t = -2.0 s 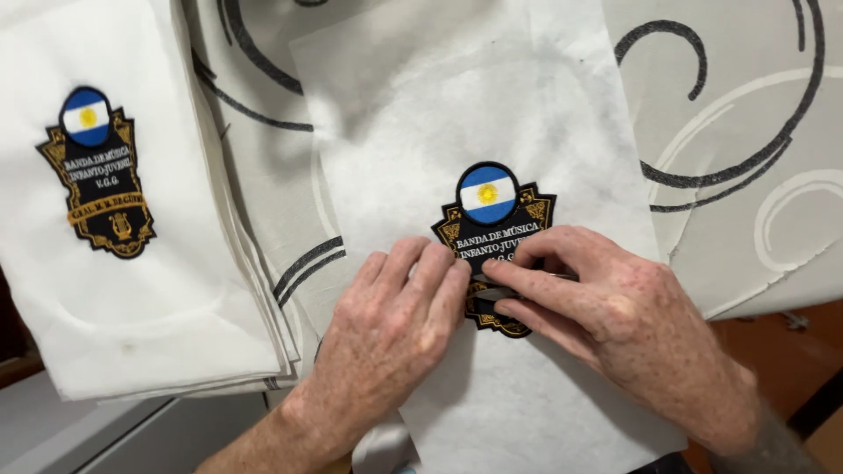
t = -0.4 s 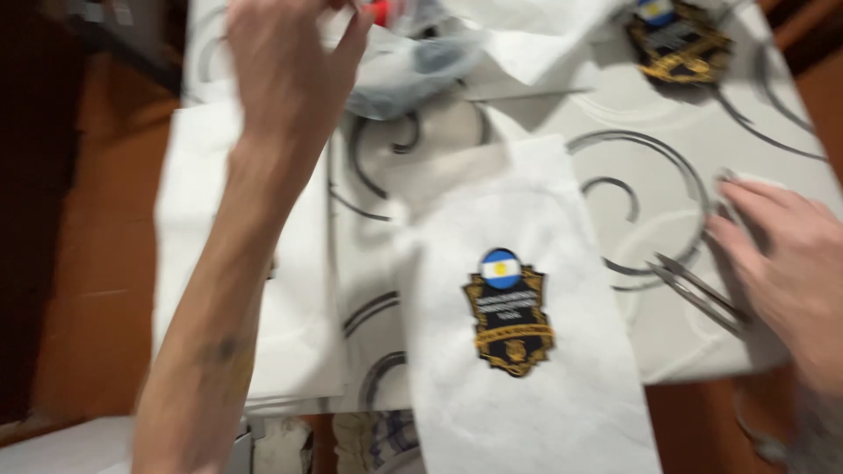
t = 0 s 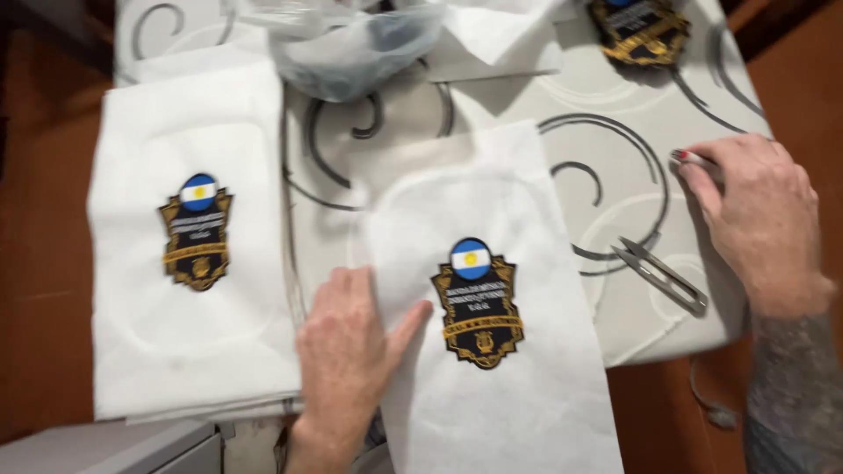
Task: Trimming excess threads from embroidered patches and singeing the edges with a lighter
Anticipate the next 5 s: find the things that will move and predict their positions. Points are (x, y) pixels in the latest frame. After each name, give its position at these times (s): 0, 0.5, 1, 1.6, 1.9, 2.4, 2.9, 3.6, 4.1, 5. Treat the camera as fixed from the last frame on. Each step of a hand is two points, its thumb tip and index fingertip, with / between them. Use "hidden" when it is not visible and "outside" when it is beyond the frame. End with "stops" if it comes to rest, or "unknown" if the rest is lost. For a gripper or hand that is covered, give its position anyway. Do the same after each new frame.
white backing sheet with embroidered patch: (485, 300) (429, 291) (381, 271) (379, 269) (383, 268) (388, 266) stops
white lighter with red button: (701, 165) (589, 224) (448, 299) (428, 293) (413, 284) (416, 292) (423, 303) (440, 306) (452, 308) hidden
left hand: (425, 303)/(366, 282) (357, 353)/(366, 353) (342, 388)/(381, 351) (346, 386)/(377, 345) (348, 389)/(374, 346) (355, 387)/(368, 344) (349, 385)/(370, 340) (345, 356)/(369, 319) (354, 382)/(376, 349) (343, 366)/(351, 328)
right hand: (685, 164)/(696, 151) (600, 268)/(583, 284) (450, 307)/(473, 305) (419, 311)/(430, 309) (405, 305)/(416, 298) (412, 311)/(424, 306) (416, 322)/(429, 318) (430, 331)/(442, 332) (441, 317)/(451, 322) (434, 334)/(443, 330)

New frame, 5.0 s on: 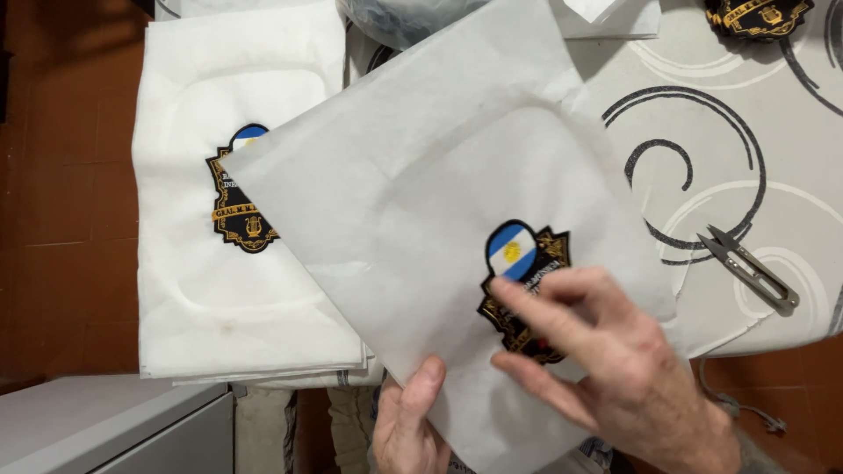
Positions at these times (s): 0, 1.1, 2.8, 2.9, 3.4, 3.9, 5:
white backing sheet with embroidered patch: (468, 244) (466, 241) (460, 241) (465, 241) (462, 242) (457, 245) (436, 240)
white lighter with red button: hidden (550, 276) (605, 265) (600, 264) (597, 271) (611, 261) (642, 294)
left hand: (433, 347)/(428, 306) (423, 346)/(405, 311) (425, 344)/(407, 324) (418, 333)/(399, 311) (415, 339)/(392, 314) (405, 352)/(380, 322) (418, 347)/(391, 312)
right hand: (539, 320)/(562, 318) (542, 285)/(569, 285) (587, 281)/(616, 289) (584, 278)/(614, 286) (584, 281)/(617, 288) (590, 276)/(620, 279) (610, 311)/(646, 317)

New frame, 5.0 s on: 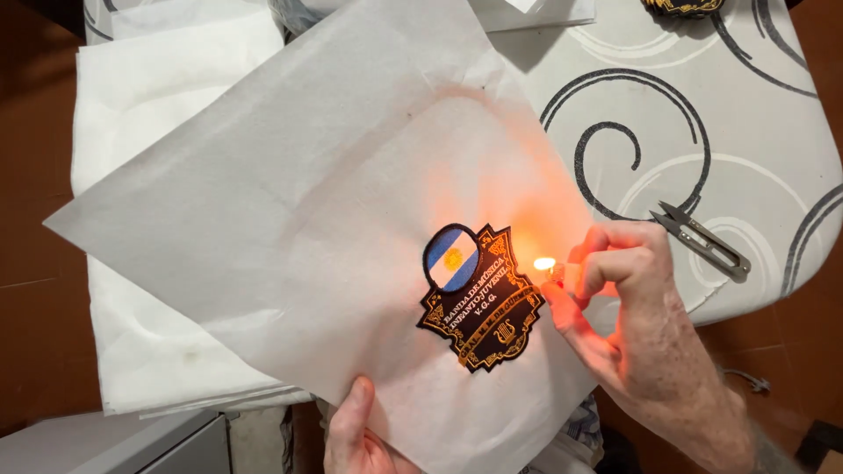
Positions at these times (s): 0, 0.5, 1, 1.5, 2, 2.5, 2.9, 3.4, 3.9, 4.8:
white backing sheet with embroidered patch: (382, 244) (377, 247) (377, 242) (394, 246) (395, 241) (387, 238) (386, 239) (401, 246) (366, 240) (364, 242)
white lighter with red button: (582, 278) (554, 287) (557, 313) (517, 357) (502, 331) (532, 360) (525, 370) (543, 360) (560, 352) (558, 344)
left hand: (370, 353)/(343, 321) (355, 357)/(329, 319) (361, 366)/(336, 328) (357, 371)/(331, 333) (360, 377)/(335, 335) (354, 374)/(331, 331) (351, 378)/(330, 331) (325, 371)/(310, 322) (337, 381)/(321, 328) (344, 387)/(336, 331)
right hand: (555, 297)/(586, 300) (550, 292)/(577, 292) (552, 318)/(578, 320) (521, 353)/(544, 355) (502, 334)/(526, 334) (527, 363)/(550, 365) (523, 362)/(548, 362) (537, 375)/(562, 373) (527, 375)/(549, 372) (532, 365)/(556, 361)

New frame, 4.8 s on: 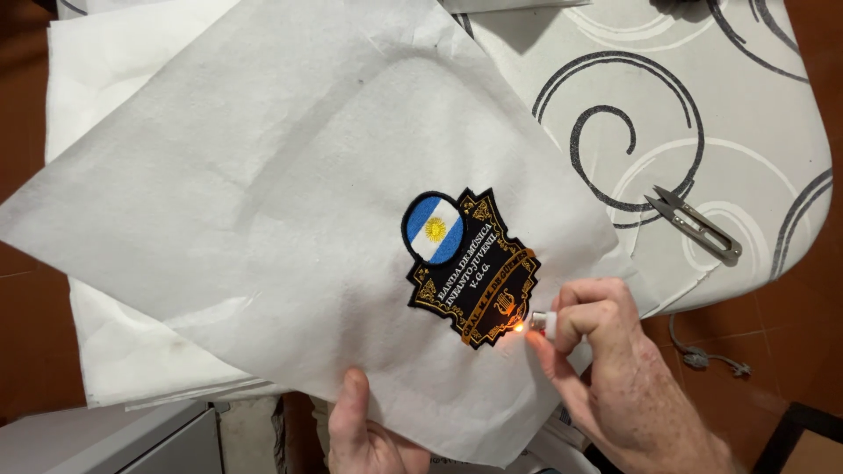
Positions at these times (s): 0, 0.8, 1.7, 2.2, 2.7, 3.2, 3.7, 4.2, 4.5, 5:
white backing sheet with embroidered patch: (362, 224) (367, 222) (368, 222) (381, 215) (465, 167) (489, 244) (488, 234) (466, 237) (463, 232) (385, 322)
metal thread snips: (695, 222) (695, 222) (695, 222) (695, 222) (711, 221) (745, 196) (749, 200) stops
white lighter with red button: (560, 325) (570, 301) (593, 283) (754, 158) stops
left hand: (344, 369)/(333, 314) (335, 317)/(338, 253) (344, 359)/(353, 309) (309, 325)/(309, 291) (538, 404)/(625, 281) (572, 380)/(554, 285) (479, 298)/(483, 237) (510, 232)/(519, 145) (550, 322)/(564, 211) (547, 380)/(544, 382)
right hand: (534, 345)/(559, 341) (553, 326)/(576, 324) (587, 275)/(614, 265) (727, 157)/(750, 139) (734, 246)/(714, 190) (717, 197)/(722, 158) (627, 180)/(628, 123) (539, 161)/(552, 135) (546, 147)/(550, 141) (675, 460)/(614, 332)

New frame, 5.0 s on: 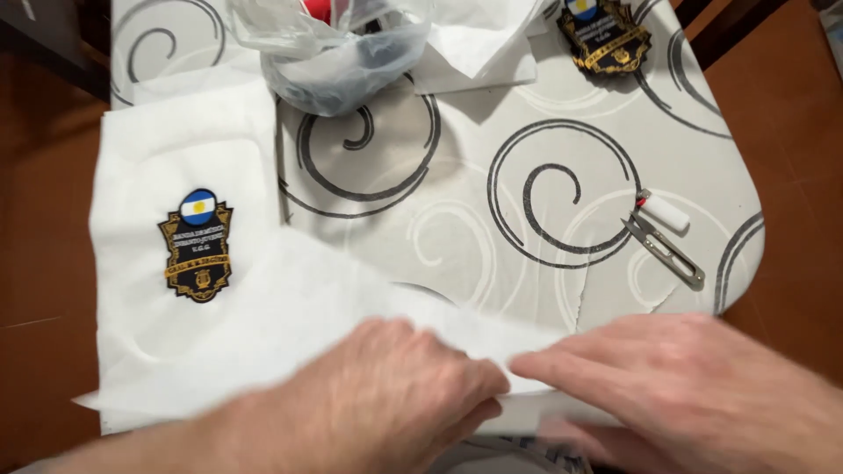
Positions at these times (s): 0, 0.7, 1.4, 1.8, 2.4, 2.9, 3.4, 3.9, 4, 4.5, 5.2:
white backing sheet with embroidered patch: (336, 349) (471, 253) (471, 217) (492, 154) (470, 257) (431, 284) (424, 276) stops
left hand: (472, 399)/(472, 401) (456, 280)/(453, 209) (259, 210)/(204, 152) (264, 296)/(224, 238) (230, 259)/(226, 230) (448, 252)/(451, 210) (456, 249)/(463, 184) (455, 255)/(465, 178) (454, 260)/(468, 183) (454, 256)/(464, 183) (457, 261)/(465, 196)
right hand: (551, 456)/(515, 355) (549, 193)/(547, 179) (585, 165)/(575, 159) (580, 136)/(582, 115) (560, 188)/(544, 191) (508, 209)/(495, 185) (477, 199)/(483, 182) (476, 200)/(472, 191) (476, 203)/(474, 194) (466, 197)/(473, 190) (475, 199)/(480, 193)

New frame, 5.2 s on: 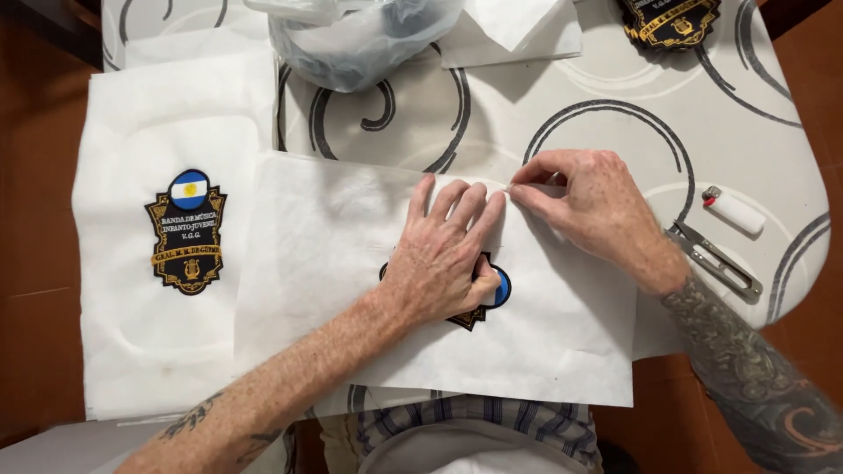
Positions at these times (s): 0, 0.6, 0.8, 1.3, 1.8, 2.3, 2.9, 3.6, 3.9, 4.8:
white backing sheet with embroidered patch: (441, 283) (435, 281) (433, 285) (444, 264) (447, 263) (447, 265) (448, 272) (451, 264) (452, 265) (428, 301)
left hand: (484, 264)/(496, 192) (477, 264)/(490, 187) (478, 265)/(489, 189) (497, 257)/(507, 183) (503, 281)/(497, 212) (503, 280)/(496, 200) (507, 278)/(512, 200) (514, 281)/(509, 207) (508, 304)/(509, 238) (509, 309)/(518, 246)
right hand: (507, 196)/(512, 188) (503, 199)/(513, 194) (502, 220)/(513, 184) (515, 210)/(519, 217) (524, 242)/(514, 221) (513, 241)/(525, 233) (523, 252)/(521, 232) (527, 249)/(526, 242) (537, 270)/(532, 259) (574, 305)/(549, 263)

